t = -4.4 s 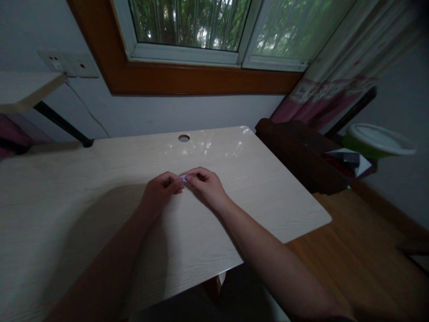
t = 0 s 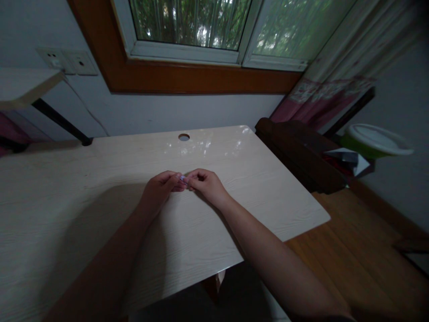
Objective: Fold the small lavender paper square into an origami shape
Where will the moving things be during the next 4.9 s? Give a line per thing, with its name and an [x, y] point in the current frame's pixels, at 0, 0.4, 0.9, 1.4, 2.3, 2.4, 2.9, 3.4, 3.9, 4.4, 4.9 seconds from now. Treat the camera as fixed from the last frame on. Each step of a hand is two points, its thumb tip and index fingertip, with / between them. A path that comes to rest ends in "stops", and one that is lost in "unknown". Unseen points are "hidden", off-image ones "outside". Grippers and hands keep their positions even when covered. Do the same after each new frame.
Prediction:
left hand: [181, 174]/[184, 180] [180, 175]/[183, 179] [176, 171]/[181, 177] [180, 176]/[181, 178] [183, 181]/[182, 184] [182, 181]/[182, 184] [179, 180]/[179, 184] [184, 180]/[184, 187] [184, 179]/[187, 186] [187, 183]/[188, 187] [186, 184]/[188, 188]
right hand: [185, 180]/[186, 182] [185, 180]/[186, 183] [186, 180]/[187, 182] [185, 180]/[185, 180] [187, 181]/[186, 184] [188, 180]/[187, 183] [193, 172]/[192, 177] [190, 173]/[188, 178] [187, 177]/[186, 179] stops

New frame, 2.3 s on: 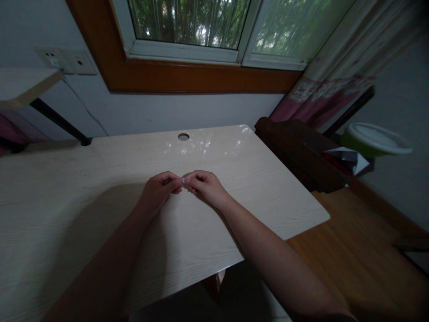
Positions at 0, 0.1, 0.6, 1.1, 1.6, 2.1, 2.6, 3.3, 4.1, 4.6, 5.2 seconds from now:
right hand: [186, 180]/[186, 184] [187, 179]/[186, 183] [192, 172]/[192, 176] [190, 173]/[188, 178] [187, 177]/[186, 179] [185, 178]/[186, 179] [186, 179]/[187, 181] [185, 179]/[185, 179] [185, 180]/[185, 181] stops

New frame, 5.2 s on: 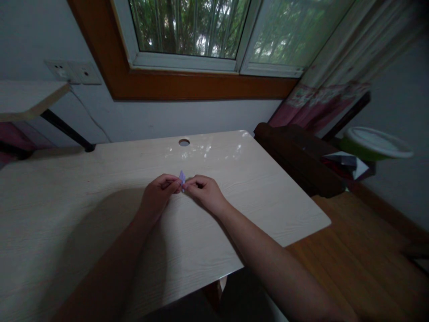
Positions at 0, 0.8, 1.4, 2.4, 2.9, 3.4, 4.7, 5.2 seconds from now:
right hand: [185, 186]/[184, 188] [184, 188]/[183, 191] [184, 185]/[186, 181] [185, 184]/[187, 179] [186, 186]/[187, 181] stops

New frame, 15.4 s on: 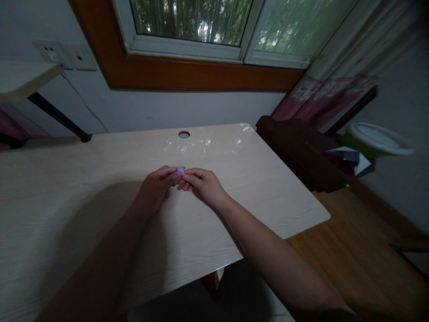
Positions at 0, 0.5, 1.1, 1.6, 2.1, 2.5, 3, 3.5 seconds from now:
left hand: [180, 174]/[183, 171] [181, 174]/[183, 176] [182, 175]/[179, 178] [179, 175]/[177, 178] [181, 173]/[179, 177] [181, 174]/[177, 180] [184, 177]/[182, 179] [183, 176]/[183, 176]

